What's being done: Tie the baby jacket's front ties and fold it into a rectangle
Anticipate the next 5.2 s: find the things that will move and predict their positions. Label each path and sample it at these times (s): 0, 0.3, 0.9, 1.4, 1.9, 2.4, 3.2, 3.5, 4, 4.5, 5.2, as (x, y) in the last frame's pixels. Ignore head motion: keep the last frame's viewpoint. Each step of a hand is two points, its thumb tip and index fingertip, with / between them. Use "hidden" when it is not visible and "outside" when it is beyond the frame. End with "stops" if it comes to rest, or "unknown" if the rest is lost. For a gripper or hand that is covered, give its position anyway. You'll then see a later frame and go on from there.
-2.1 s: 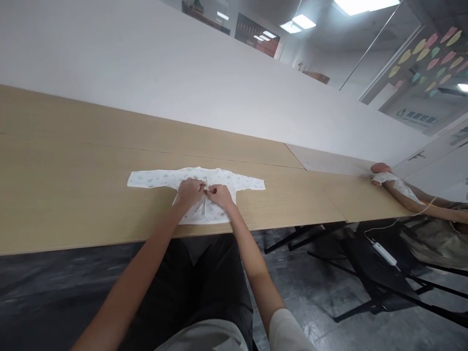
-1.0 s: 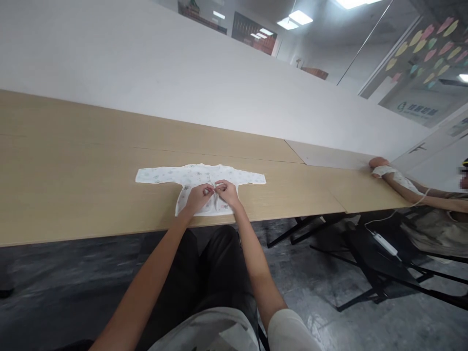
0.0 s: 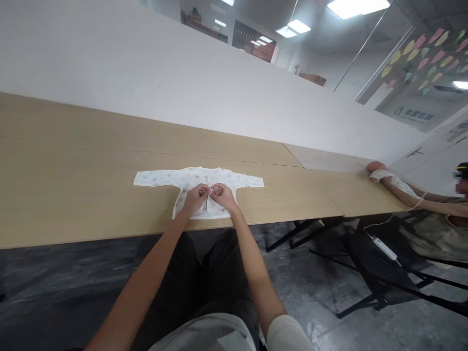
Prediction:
white patterned baby jacket: (205, 191) (206, 191) (207, 190) (206, 190) (207, 191) (209, 191) (206, 194) (206, 195) (209, 197) (204, 149) (206, 190)
left hand: (210, 191)/(209, 192) (210, 192)/(209, 191) (209, 193)/(209, 192) (205, 194)/(209, 191) (208, 193)/(210, 187) (211, 185)/(212, 183) (181, 175)/(181, 170) (180, 173)/(177, 174) (177, 175)/(171, 173) (161, 148)/(152, 151) (149, 202)/(151, 198)
right hand: (210, 195)/(211, 190) (210, 195)/(212, 189) (211, 194)/(213, 192) (212, 194)/(210, 194) (208, 210)/(208, 203) (207, 222)/(205, 214) (237, 177)/(236, 174) (236, 174)/(234, 175) (240, 170)/(242, 173) (245, 150)/(248, 155) (258, 204)/(254, 201)

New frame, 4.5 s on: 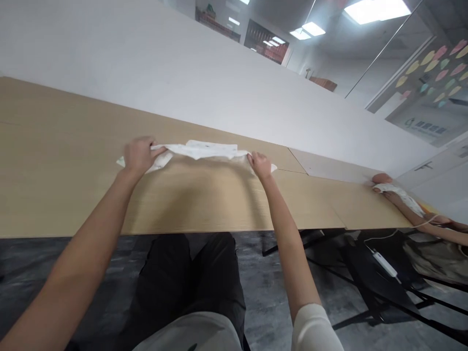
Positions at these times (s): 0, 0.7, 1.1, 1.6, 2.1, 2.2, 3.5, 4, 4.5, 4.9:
white patterned baby jacket: (208, 150) (206, 192) stops
left hand: (164, 147)/(155, 149) (148, 200)/(151, 196) (129, 194)/(130, 188) (144, 190)/(134, 182) unknown
right hand: (249, 155)/(252, 159) (258, 210)/(254, 206) (262, 208)/(260, 204) (264, 204)/(263, 206) (265, 205)/(263, 207) (265, 205)/(263, 207) (267, 207)/(266, 203) (264, 195)/(263, 192) (202, 201)/(194, 197) (201, 202)/(199, 194)

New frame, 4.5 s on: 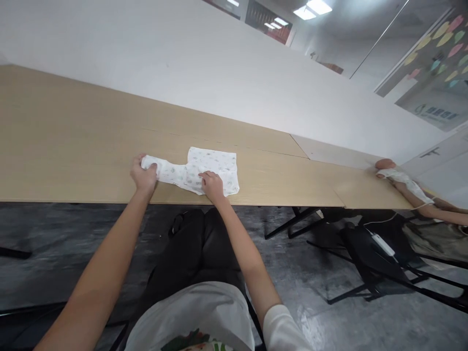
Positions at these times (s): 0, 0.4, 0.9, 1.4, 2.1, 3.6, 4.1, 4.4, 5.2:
white patterned baby jacket: (211, 170) (211, 170) (209, 172) (209, 172) (210, 172) (206, 179) (207, 173) (212, 164) (212, 165)
left hand: (155, 166)/(144, 155) (152, 166)/(135, 154) (154, 167)/(137, 154) (153, 157)/(133, 143) (196, 182)/(197, 172) (182, 182)/(178, 176) (187, 168)/(181, 156) (193, 160)/(187, 150) (192, 164)/(193, 162)
right hand: (205, 179)/(197, 176) (204, 179)/(202, 172) (235, 191)/(232, 182) (231, 192)/(231, 188) unknown

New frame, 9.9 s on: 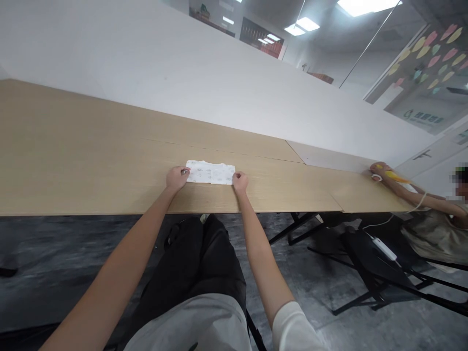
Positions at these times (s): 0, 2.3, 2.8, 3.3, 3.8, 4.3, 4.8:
white patterned baby jacket: (211, 173) (208, 173) (213, 184) stops
right hand: (237, 175)/(234, 174) (246, 152)/(259, 150) (247, 164)/(246, 166) unknown

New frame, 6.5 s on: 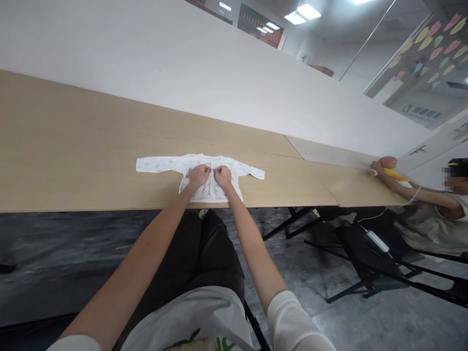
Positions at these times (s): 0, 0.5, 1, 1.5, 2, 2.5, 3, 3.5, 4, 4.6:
left hand: (209, 169)/(210, 171) (209, 170)/(212, 168) (212, 173)/(213, 173) (210, 181)/(210, 181) stops
right hand: (215, 170)/(214, 172) (213, 168)/(211, 172) (219, 169)/(215, 172) (214, 183)/(213, 183) (215, 183)/(214, 184) (214, 181)/(213, 182) (211, 181)/(212, 183) (213, 181)/(213, 182) stops

